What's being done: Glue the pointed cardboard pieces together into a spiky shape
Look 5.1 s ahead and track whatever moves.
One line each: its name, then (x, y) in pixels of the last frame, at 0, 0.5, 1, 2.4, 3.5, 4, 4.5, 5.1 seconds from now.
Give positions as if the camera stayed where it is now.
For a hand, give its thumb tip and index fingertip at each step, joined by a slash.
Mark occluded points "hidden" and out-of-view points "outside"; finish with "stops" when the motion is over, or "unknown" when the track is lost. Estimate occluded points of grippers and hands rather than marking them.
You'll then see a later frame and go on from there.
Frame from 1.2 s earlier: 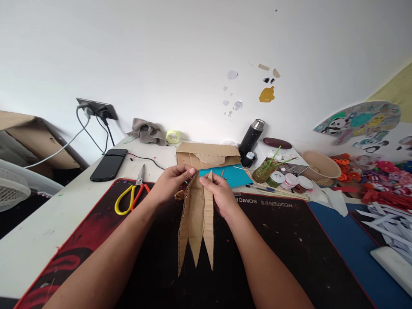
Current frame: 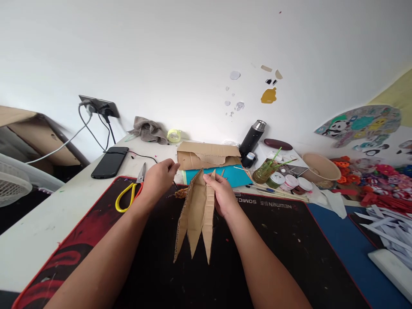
three-pointed brown cardboard assembly: (197, 211) (196, 207) (199, 201) (199, 195) (187, 195) (177, 198) (180, 200) (188, 195)
left hand: (178, 165)/(175, 170) (201, 177)/(197, 187) (199, 176)/(197, 179) (199, 170)/(197, 174) (199, 169)/(198, 175) (203, 184)/(200, 191) (204, 191)/(200, 192) (196, 171)/(192, 177)

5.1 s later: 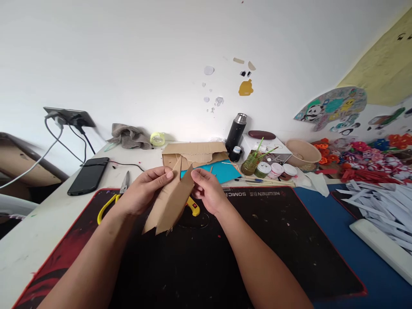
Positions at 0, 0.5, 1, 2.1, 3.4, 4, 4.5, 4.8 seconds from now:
three-pointed brown cardboard assembly: (171, 198) (177, 203) (167, 185) (177, 196) (180, 203) (182, 181) (178, 183) (169, 179)
left hand: (175, 173)/(174, 179) (178, 175)/(174, 186) (164, 161)/(164, 170) (179, 171)/(178, 172) (184, 170)/(187, 172) (182, 178)/(183, 173) (178, 169)/(176, 170) (169, 163)/(166, 162)
right hand: (191, 170)/(194, 181) (191, 172)/(193, 180) (188, 170)/(185, 169) (188, 171)/(188, 182) (190, 172)/(189, 180) (194, 168)/(193, 176) (179, 185)/(184, 191) (176, 187)/(179, 192)

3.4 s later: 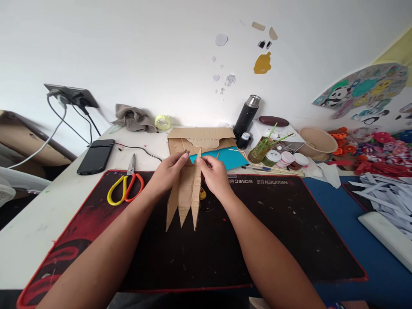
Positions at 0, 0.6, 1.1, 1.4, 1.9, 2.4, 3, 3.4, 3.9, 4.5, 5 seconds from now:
three-pointed brown cardboard assembly: (186, 187) (188, 166) (184, 167) (175, 163) (177, 162) (176, 162) (169, 156) (176, 152) (184, 149) stops
left hand: (191, 154)/(193, 157) (189, 163)/(189, 158) (185, 153)/(183, 155) (176, 146)/(172, 146) (164, 142)/(165, 146) (161, 140)/(164, 148) (148, 136)/(151, 148) (151, 139)/(151, 146) (159, 141)/(161, 142) (153, 137)/(160, 144) (156, 138)/(163, 144)
right hand: (197, 157)/(196, 165) (202, 153)/(200, 161) (185, 170)/(190, 175) (182, 171)/(185, 176) (189, 171)/(200, 177) (188, 171)/(202, 177) (187, 168)/(190, 172) (196, 159)/(196, 159) (207, 149)/(207, 154) (210, 147)/(210, 152) (215, 144)/(212, 151)

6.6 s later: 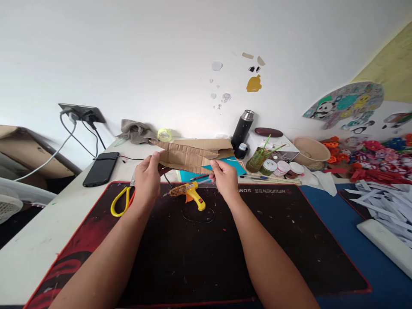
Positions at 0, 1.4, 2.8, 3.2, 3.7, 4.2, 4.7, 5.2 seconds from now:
three-pointed brown cardboard assembly: (185, 159) (183, 165) (177, 170) (175, 171) (182, 164) (180, 168) stops
left hand: (159, 151)/(168, 153) (176, 158)/(174, 155) (181, 161)/(175, 154) (176, 159)/(172, 155) (188, 166)/(184, 162) (170, 158)/(169, 161) (174, 158)/(173, 159) (160, 150)/(165, 154)
right hand: (211, 159)/(207, 165) (197, 168)/(194, 166) (186, 176)/(183, 172) (184, 177)/(181, 178) (192, 170)/(189, 167) (189, 173)/(188, 180) stops

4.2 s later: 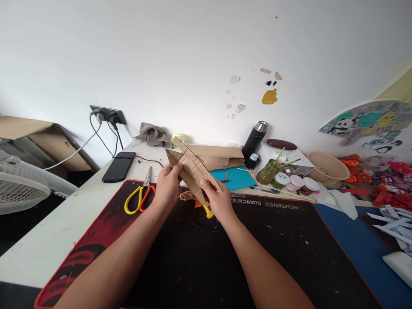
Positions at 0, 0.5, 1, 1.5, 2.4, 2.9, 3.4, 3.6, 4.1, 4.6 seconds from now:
three-pointed brown cardboard assembly: (192, 173) (193, 171) (192, 173) (195, 168) (171, 163) (195, 189) (195, 197) (195, 197) (193, 193) (195, 196)
left hand: (184, 163)/(183, 165) (188, 163)/(187, 164) (176, 154)/(180, 158) (173, 154)/(173, 152) (172, 156)/(171, 155) (202, 178)/(202, 171) (204, 186)/(206, 180) (203, 187)/(206, 181) (199, 183)/(198, 182) (200, 184)/(203, 178)
right hand: (201, 179)/(199, 186) (201, 179)/(199, 181) (200, 180)/(198, 184) (204, 177)/(201, 182) (193, 186)/(191, 185) (226, 165)/(217, 169) (222, 168)/(216, 170) (223, 167)/(216, 170) (236, 162)/(226, 165) (222, 167)/(220, 170)

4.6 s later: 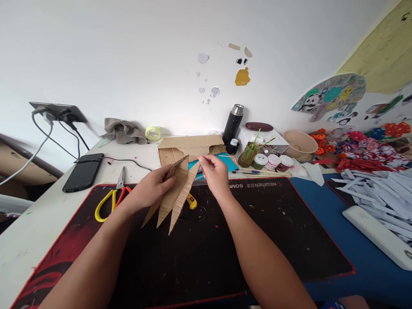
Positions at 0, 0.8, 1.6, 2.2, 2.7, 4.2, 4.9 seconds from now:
three-pointed brown cardboard assembly: (174, 191) (172, 199) (173, 201) (174, 204) (176, 199) (174, 201) (173, 202)
left hand: (177, 178)/(182, 171) (181, 173)/(181, 174) (180, 172)/(175, 180) (182, 173)/(178, 180) (178, 168)/(176, 173) stops
right hand: (199, 156)/(198, 160) (193, 162)/(189, 167) (195, 157)/(193, 164) (190, 163)/(190, 169) (191, 161)/(190, 167) (182, 169)/(182, 172) (179, 170)/(182, 173)

